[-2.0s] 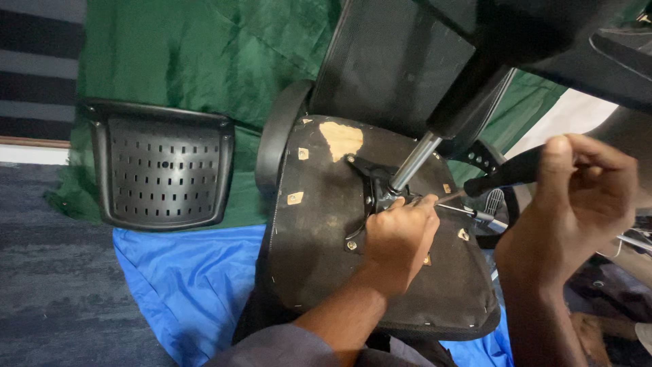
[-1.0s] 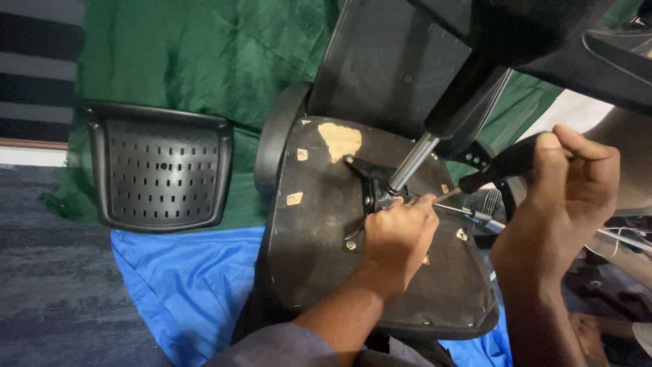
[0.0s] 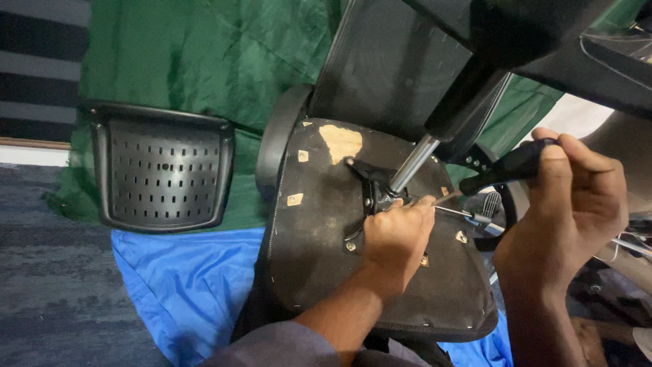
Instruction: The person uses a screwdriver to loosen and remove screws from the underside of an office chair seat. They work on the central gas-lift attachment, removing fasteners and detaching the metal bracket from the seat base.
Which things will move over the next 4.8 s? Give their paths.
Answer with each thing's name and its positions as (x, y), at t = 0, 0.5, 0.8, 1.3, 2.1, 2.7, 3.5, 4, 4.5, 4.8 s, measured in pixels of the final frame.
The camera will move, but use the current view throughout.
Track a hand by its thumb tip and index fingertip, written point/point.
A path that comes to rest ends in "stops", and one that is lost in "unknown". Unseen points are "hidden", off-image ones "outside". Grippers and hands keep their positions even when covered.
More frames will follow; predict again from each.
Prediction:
right hand: (550, 164)/(558, 159) (540, 158)/(550, 150) (555, 162)/(554, 155) (553, 162)/(550, 151) (546, 165)/(550, 169) (544, 161)/(550, 156) (537, 154)/(543, 159) (550, 149)/(556, 148) (550, 163)/(554, 154) (523, 152)/(544, 151)

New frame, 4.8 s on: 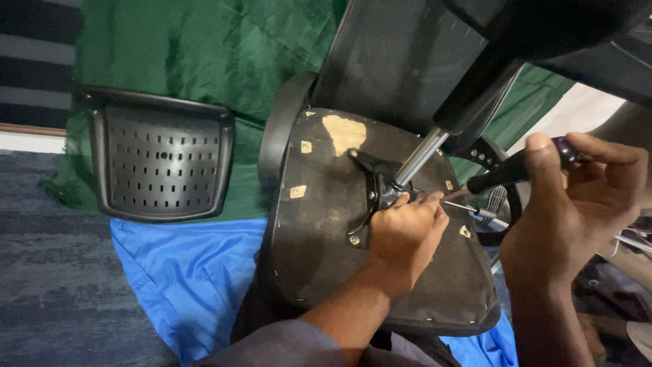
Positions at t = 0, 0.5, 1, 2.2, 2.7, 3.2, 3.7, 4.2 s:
right hand: (543, 145)/(566, 145) (551, 153)/(569, 154) (562, 153)/(568, 154) (562, 152)/(577, 149) (561, 161)/(577, 156) (564, 156)/(569, 152) (570, 164)/(575, 158) (570, 157)/(579, 154)

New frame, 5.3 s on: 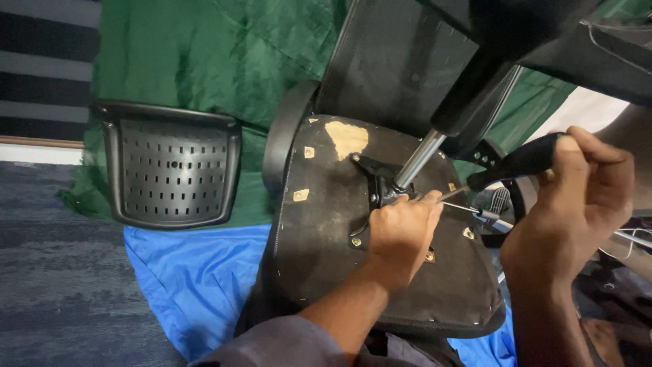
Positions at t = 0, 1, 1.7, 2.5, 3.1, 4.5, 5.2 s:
right hand: (563, 148)/(570, 142) (542, 144)/(556, 150) (555, 158)/(561, 150) (558, 129)/(570, 135) (555, 141)/(558, 138) (554, 141)/(566, 137) (552, 146)/(555, 135)

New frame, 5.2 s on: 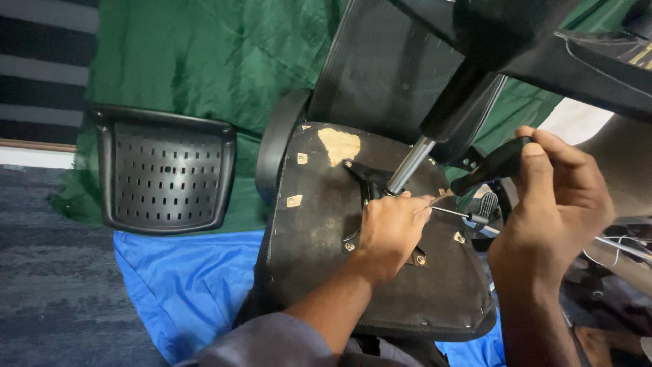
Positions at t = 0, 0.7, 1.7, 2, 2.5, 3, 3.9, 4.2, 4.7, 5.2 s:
right hand: (533, 152)/(536, 143) (525, 143)/(535, 150) (520, 143)/(537, 141) (514, 145)/(533, 143) (530, 145)/(541, 144) (543, 154)/(554, 148) (552, 162)/(557, 151) (538, 147)/(549, 146) (550, 162)/(551, 154) (543, 160)/(551, 152)

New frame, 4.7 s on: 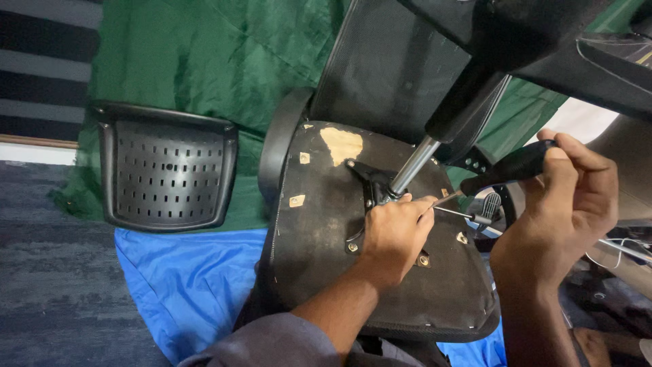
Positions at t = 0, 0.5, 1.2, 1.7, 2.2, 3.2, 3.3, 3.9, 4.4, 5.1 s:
right hand: (555, 162)/(555, 154) (547, 160)/(556, 152) (533, 143)/(551, 146) (546, 150)/(559, 151) (553, 164)/(555, 156) (543, 155)/(554, 155) (539, 148)/(561, 154) (551, 155)/(558, 154) (548, 165)/(559, 158) (534, 146)/(549, 149)

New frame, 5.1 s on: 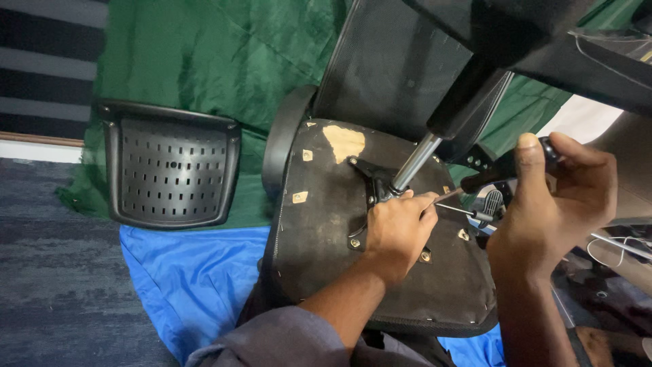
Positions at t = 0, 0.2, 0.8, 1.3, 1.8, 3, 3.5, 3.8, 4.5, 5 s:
right hand: (535, 140)/(550, 142) (551, 152)/(556, 144) (544, 147)/(554, 150) (535, 142)/(548, 145) (555, 146)/(564, 150) (542, 136)/(556, 147) (544, 145)/(553, 158) (541, 152)/(557, 156) (547, 161)/(555, 158) (537, 147)/(545, 153)

